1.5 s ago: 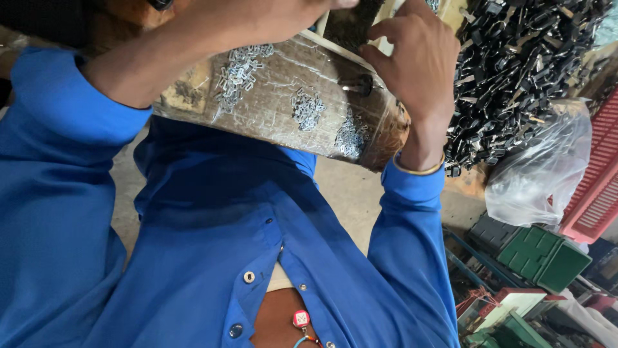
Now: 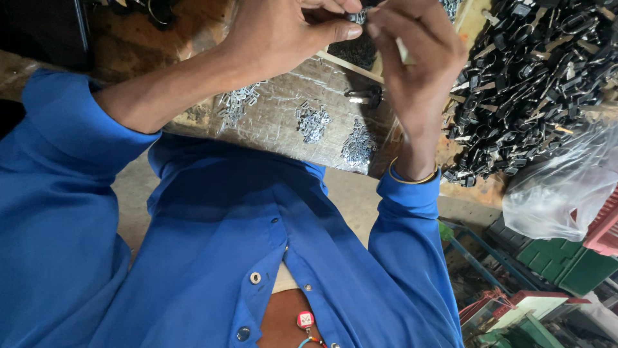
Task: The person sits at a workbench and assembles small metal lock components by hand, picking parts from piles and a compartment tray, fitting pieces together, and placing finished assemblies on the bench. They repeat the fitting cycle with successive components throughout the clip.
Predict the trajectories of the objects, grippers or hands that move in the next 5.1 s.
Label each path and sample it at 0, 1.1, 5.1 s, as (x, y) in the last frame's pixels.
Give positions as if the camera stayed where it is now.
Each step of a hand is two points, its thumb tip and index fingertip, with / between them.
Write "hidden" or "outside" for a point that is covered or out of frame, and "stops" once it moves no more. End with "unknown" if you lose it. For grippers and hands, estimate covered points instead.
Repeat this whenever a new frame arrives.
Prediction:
small metal lock cylinder with blue end: (358, 16) (365, 15) (362, 28)
right hand: (374, 25)/(381, 17) (373, 19)/(386, 17) (379, 31)/outside

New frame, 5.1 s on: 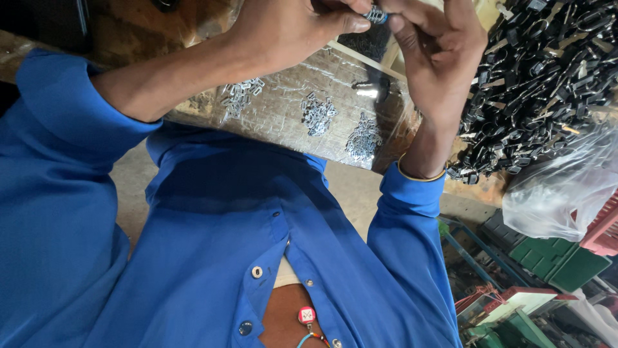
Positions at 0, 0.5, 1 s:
right hand: (393, 18)/outside (384, 24)/(390, 15) (403, 101)/(408, 92)

